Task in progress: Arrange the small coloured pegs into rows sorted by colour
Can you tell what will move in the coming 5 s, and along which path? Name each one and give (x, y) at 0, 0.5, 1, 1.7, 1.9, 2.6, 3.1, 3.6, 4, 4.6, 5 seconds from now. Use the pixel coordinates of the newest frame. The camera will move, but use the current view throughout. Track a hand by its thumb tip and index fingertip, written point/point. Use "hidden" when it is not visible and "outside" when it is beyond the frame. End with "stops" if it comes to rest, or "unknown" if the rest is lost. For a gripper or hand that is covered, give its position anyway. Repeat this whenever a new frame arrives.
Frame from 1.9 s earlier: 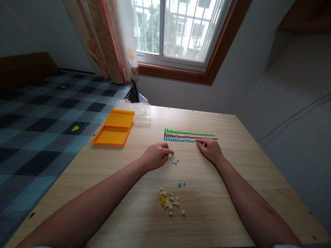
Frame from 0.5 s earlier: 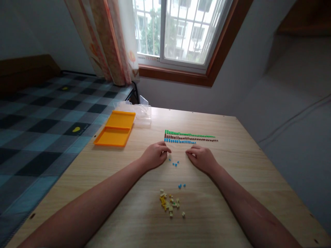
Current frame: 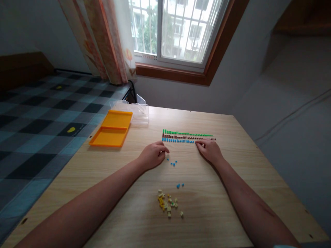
small blue peg: (168, 160) (168, 160) (168, 160) (168, 160) (168, 160) (172, 158) (197, 144) stops
left hand: (163, 153)/(169, 154) (163, 153)/(169, 155) (163, 153)/(169, 155) (164, 158)/(167, 158) (165, 160)/(161, 159) (163, 156)/(158, 155) (161, 156)/(156, 155) (160, 155)/(155, 154) (160, 155)/(155, 154) (160, 155)/(156, 155) (165, 159)/(161, 159)
right hand: (198, 143)/(195, 144) (198, 143)/(195, 142) (198, 143)/(195, 143) (194, 147)/(190, 146) (181, 158)/(175, 157) (178, 160)/(172, 159) (200, 146)/(196, 146) (200, 144)/(195, 142) (199, 143)/(195, 142) (200, 144)/(195, 142) (187, 156)/(181, 155)

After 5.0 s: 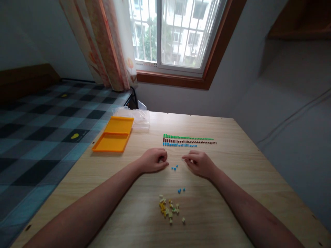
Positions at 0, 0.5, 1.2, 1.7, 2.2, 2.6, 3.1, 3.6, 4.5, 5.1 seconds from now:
small blue peg: (177, 166) (179, 166) (180, 166) (195, 155) (199, 146) stops
small blue peg: (172, 168) (172, 168) (174, 168) (174, 166) (174, 166) (174, 166) (174, 166) (174, 166) (182, 164) (201, 147)
left hand: (166, 164)/(162, 163) (169, 168)/(173, 169) (166, 167)/(174, 170) (166, 164)/(172, 167) (165, 164)/(172, 166) (165, 164)/(171, 166) (165, 164)/(172, 164) (166, 164)/(173, 166) (166, 161)/(174, 163) (166, 161)/(174, 163)
right hand: (188, 160)/(182, 159) (182, 167)/(179, 168) (184, 167)/(181, 168) (198, 157)/(196, 159) (202, 147)/(199, 147) (201, 147)/(198, 147) (200, 146)/(197, 147) (198, 148)/(195, 148) (185, 165)/(182, 167) (203, 148)/(201, 149)

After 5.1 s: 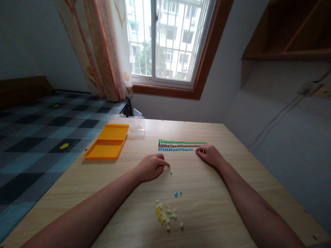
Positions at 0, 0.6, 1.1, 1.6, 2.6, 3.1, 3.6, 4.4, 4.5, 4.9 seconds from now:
small blue peg: (169, 167) (169, 167) (170, 167) (170, 167) (173, 167) (197, 152) (196, 151) stops
right hand: (198, 152)/(196, 153) (196, 151)/(194, 151) (196, 150)/(194, 151) (180, 166)/(176, 167) (177, 169)/(173, 171) (199, 152)/(196, 154) (198, 151)/(195, 152) (197, 150)/(194, 151) (194, 152)/(191, 153) (174, 175)/(171, 175)

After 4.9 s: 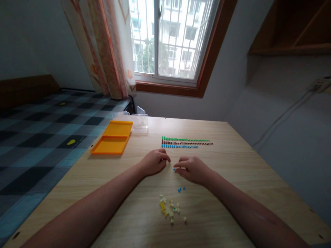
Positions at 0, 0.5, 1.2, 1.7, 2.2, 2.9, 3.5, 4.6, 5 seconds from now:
small blue peg: (175, 169) (197, 153) (203, 151) (201, 149) (199, 146) stops
right hand: (177, 171)/(174, 171) (198, 154)/(197, 157) (206, 152)/(204, 154) (204, 150)/(202, 151) (201, 146)/(198, 148) stops

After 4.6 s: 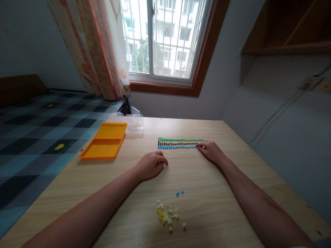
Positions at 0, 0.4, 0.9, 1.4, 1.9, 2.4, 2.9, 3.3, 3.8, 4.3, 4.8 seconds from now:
left hand: (161, 164)/(167, 167) (161, 164)/(167, 167) (160, 164)/(167, 167) (161, 164)/(167, 167) (161, 164)/(167, 167) (161, 164)/(167, 167) (163, 164)/(168, 166) (163, 164)/(169, 166) (172, 185)/(175, 184) (177, 199)/(181, 199) (171, 190)/(174, 192)
right hand: (198, 147)/(196, 148) (198, 147)/(195, 147) (199, 148)/(197, 149) (200, 148)/(197, 150) (198, 147)/(195, 148) (198, 147)/(196, 148) (188, 180)/(186, 182) (188, 191)/(184, 194) (189, 194)/(185, 194) (189, 181)/(190, 178) (187, 178)/(188, 177)

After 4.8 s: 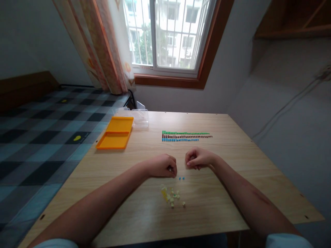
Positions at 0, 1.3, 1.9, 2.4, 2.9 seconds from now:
small blue peg: (175, 176) (175, 164) (200, 141) stops
left hand: (173, 176)/(176, 178) (168, 153)/(171, 155) (168, 156)/(171, 158) stops
right hand: (187, 167)/(188, 166) (178, 166)/(176, 167) (201, 140)/(200, 140) stops

